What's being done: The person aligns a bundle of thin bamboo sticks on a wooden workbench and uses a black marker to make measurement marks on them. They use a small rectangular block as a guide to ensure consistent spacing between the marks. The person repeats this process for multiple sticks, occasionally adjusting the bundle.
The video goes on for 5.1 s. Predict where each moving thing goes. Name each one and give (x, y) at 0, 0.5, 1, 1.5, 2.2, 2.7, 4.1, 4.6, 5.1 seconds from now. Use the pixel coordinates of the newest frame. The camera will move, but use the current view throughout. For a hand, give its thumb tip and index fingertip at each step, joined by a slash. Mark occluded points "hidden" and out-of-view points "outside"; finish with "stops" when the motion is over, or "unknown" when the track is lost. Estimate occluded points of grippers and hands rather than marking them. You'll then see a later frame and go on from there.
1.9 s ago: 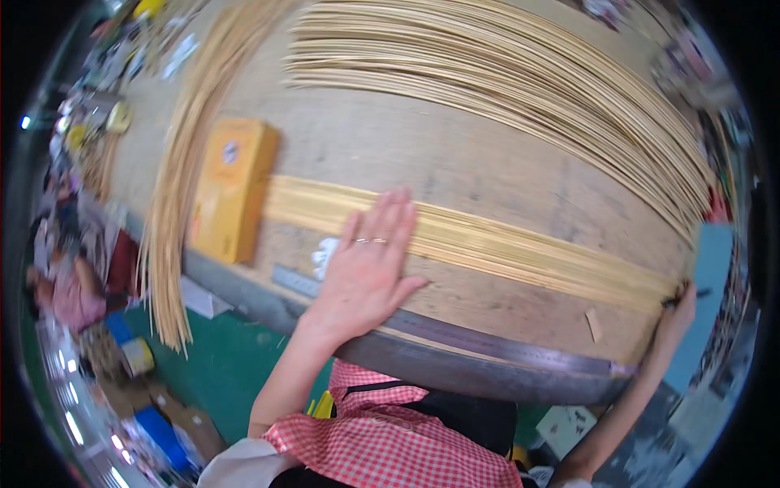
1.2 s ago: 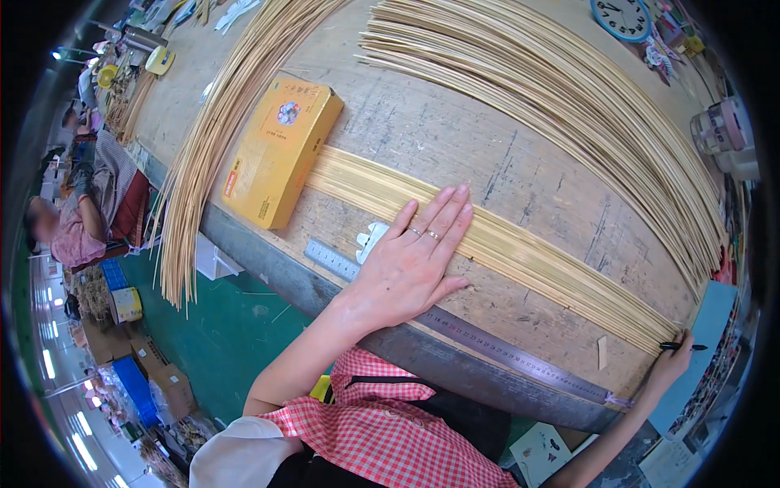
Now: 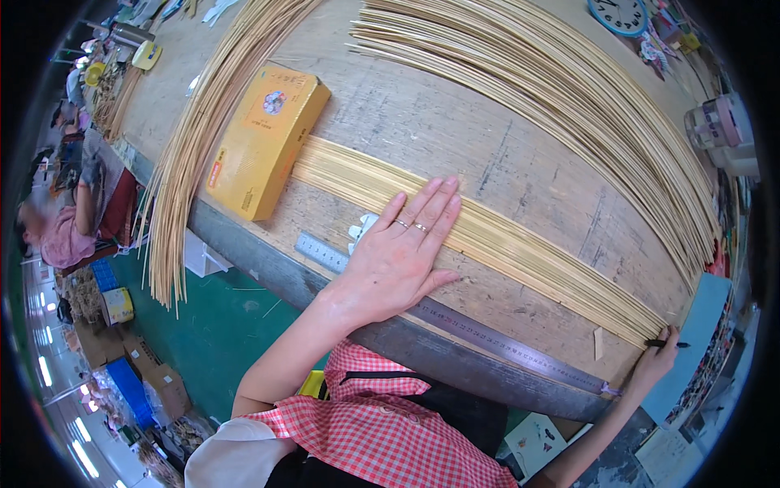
black marker: (665, 344) (493, 253) (492, 253) (495, 253) (493, 255) (487, 253) (592, 355) (558, 389) (538, 337)
small rectangular bamboo guide block: (598, 343) (598, 343) (598, 343) (598, 343) (598, 343) (598, 343) (528, 371) (515, 372) (478, 303)
flat bundle of thin bamboo sticks: (500, 242) (501, 244) (490, 236) (475, 230) (472, 230) (478, 233) (492, 242) (502, 249) (481, 237)
right hand: (666, 333)/(673, 325) (472, 270)/(475, 223) (486, 266)/(467, 221) (487, 257)/(470, 224) (487, 260)/(469, 223) (482, 265)/(463, 220) (572, 339)/(580, 328) (529, 391)/(539, 376) (504, 346)/(505, 327)

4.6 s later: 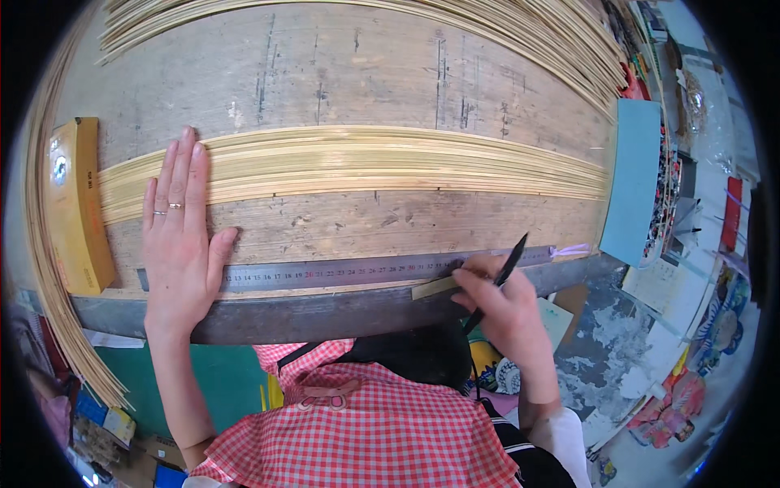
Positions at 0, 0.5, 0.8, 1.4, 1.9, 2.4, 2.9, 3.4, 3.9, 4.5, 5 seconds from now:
black marker: (497, 284) (430, 247) (373, 179) (372, 176) (368, 176) stops
small rectangular bamboo guide block: (435, 287) (336, 238) (262, 201) (262, 201) (271, 175) (269, 169) (268, 167) (239, 183) (258, 199) (261, 179) (268, 167)
flat bundle of thin bamboo sticks: (341, 160) (306, 161) (300, 161) (293, 166) (300, 166) stops
left hand: (229, 224)/(200, 142) (239, 228)/(204, 142) (247, 231)/(209, 144) (244, 234)/(214, 147) (272, 223)/(276, 146) (269, 215)/(270, 138) (269, 216)/(269, 139) (222, 197)/(217, 155) (251, 238)/(245, 166) (259, 231)/(257, 160) (265, 215)/(271, 152)
right hand: (466, 298)/(465, 279) (394, 274)/(379, 254) (345, 203)/(312, 165) (363, 193)/(315, 157) (347, 195)/(313, 162) (349, 191)/(311, 160) (349, 190)/(310, 159) (350, 189)/(310, 159) (350, 189)/(310, 159) (346, 191)/(311, 160) (350, 196)/(318, 159)

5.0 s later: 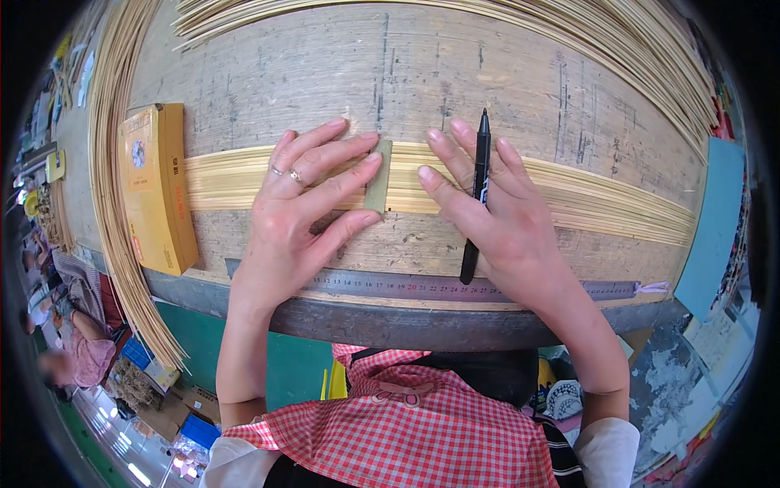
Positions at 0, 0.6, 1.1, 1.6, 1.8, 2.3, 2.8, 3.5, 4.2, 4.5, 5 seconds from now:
black marker: (478, 196) (484, 198) (487, 236) (463, 218) (459, 216) (453, 248) (449, 293) (582, 231) (586, 229) (589, 229) (582, 225)
small rectangular bamboo guide block: (379, 177) (382, 175) (385, 178) (385, 177) (385, 176) (384, 177) (383, 177) (381, 178) (360, 175) (363, 175) (525, 187)
flat bundle of thin bamboo sticks: (412, 178) (414, 177) (415, 177) (412, 176) (411, 176) (414, 176) (418, 177) (424, 179) (468, 179) (471, 181) (484, 182)
right hand: (460, 216)/(432, 175) (452, 220)/(431, 168) (448, 208)/(442, 158) (420, 201)/(426, 161) (422, 193)/(425, 152) (419, 226)/(420, 190) (417, 277)/(413, 241) (521, 220)/(522, 173) (573, 235)/(558, 191) (574, 233)/(558, 193) (568, 235)/(553, 193)

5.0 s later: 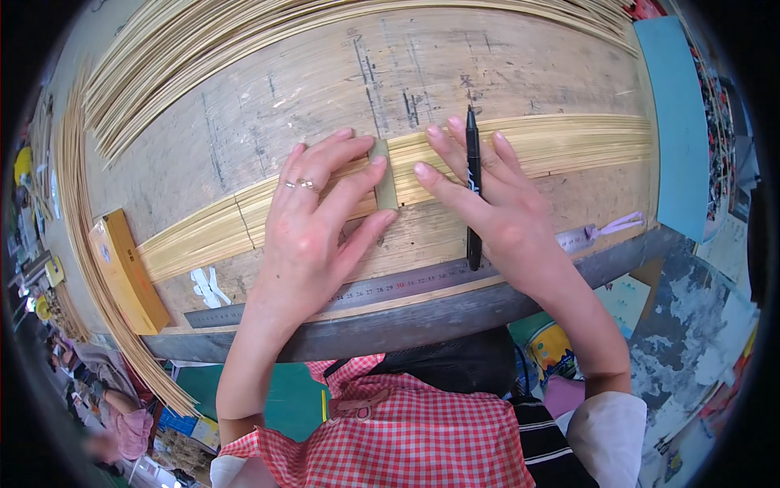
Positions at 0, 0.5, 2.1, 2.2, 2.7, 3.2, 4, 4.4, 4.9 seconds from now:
black marker: (473, 188) (474, 190) (474, 243) (477, 262) (602, 167) (591, 168) (594, 169) (590, 166) (588, 166)
small rectangular bamboo guide block: (384, 176) (389, 178) (391, 178) (392, 177) (383, 179) (368, 180) (392, 174) (525, 147) (526, 148)
flat bundle of thin bamboo sticks: (335, 189) (338, 190) (331, 187) (333, 186) (407, 170) (426, 164) (433, 163) (412, 166) (412, 169)
left hand: (382, 218)/(382, 167) (386, 219)/(383, 168) (383, 219)/(382, 172) (384, 217)/(382, 171) (376, 216)/(372, 173) (364, 217)/(360, 175) (388, 209)/(389, 165) (516, 178)/(524, 139) (516, 179)/(524, 142)
right hand: (461, 205)/(422, 169) (460, 209)/(425, 169) (439, 232)/(431, 194) (448, 255)/(434, 217) (583, 169)/(570, 128) (581, 174)/(563, 126) (566, 160)/(563, 135) (563, 166)/(559, 133) (562, 168)/(558, 133)

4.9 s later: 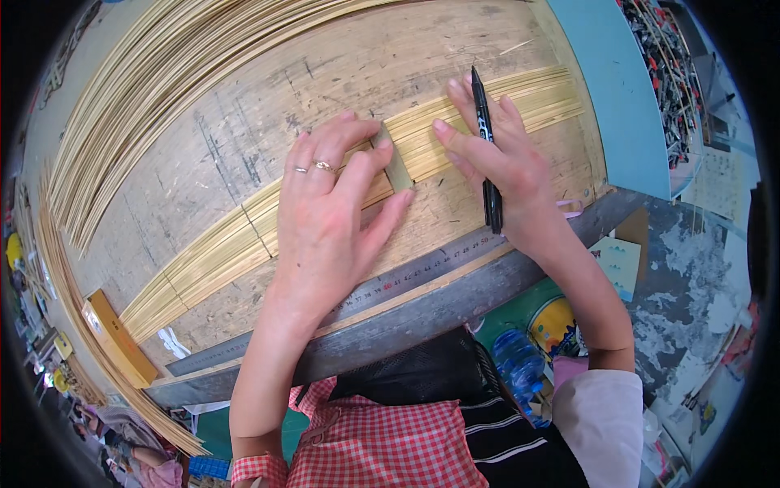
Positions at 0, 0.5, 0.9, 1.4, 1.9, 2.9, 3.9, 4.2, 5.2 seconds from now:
black marker: (486, 150) (486, 151) (488, 149) (492, 147) (493, 148) (489, 150) (488, 198) (504, 235) (387, 90)
small rectangular bamboo guide block: (392, 159) (395, 157) (394, 156) (395, 157) (395, 157) (396, 158) (396, 155) (397, 155) (325, 328)
flat bundle of thin bamboo sticks: (278, 218) (277, 219) (278, 215) (283, 217) (285, 216) (284, 217) (284, 216) (284, 213) (259, 213)
left hand: (394, 193)/(384, 154) (395, 193)/(385, 153) (394, 192)/(384, 151) (397, 192)/(386, 151) (398, 192)/(388, 150) (395, 193)/(383, 159) (394, 191)/(383, 160) (392, 188)/(380, 158) (305, 360)/(291, 333)
right hand: (457, 161)/(435, 125) (457, 161)/(434, 125) (457, 156)/(434, 128) (463, 153)/(437, 127) (466, 157)/(438, 122) (442, 128)/(431, 118) (438, 182)/(437, 164) (461, 219)/(458, 200) (383, 113)/(372, 102)

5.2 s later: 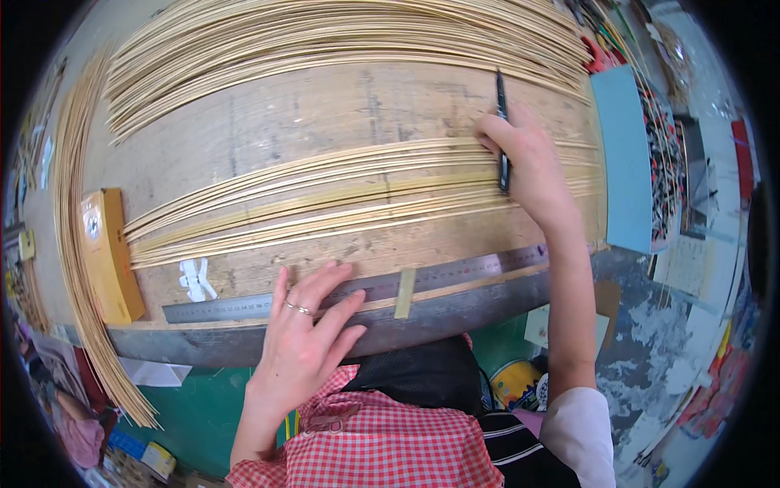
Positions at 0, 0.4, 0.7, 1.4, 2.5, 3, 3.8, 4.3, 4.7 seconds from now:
black marker: (502, 132) (512, 138) (716, 160) (463, 333) (546, 265) hidden hidden (524, 202) (520, 250)
single thin bamboo stick: hidden (313, 158) (509, 189) (322, 242) (323, 232) (292, 230) (303, 232) (313, 235) (381, 219)
left hand: (354, 333)/(360, 298) (283, 303)/(286, 280) (294, 303)/(298, 273) (272, 311)/(273, 282) (267, 305)/(238, 256) (274, 287)/(246, 246) (262, 282)/(247, 249) (270, 287)/(247, 251) (261, 306)/(243, 259)
right hand: (493, 146)/(489, 136) (504, 150)/(496, 136) (687, 91)/(681, 74) (452, 335)/(451, 330) (525, 246)/(516, 230) (498, 227)/(496, 219) (492, 232)/(489, 218) (490, 236)/(487, 222) (491, 236)/(481, 228)

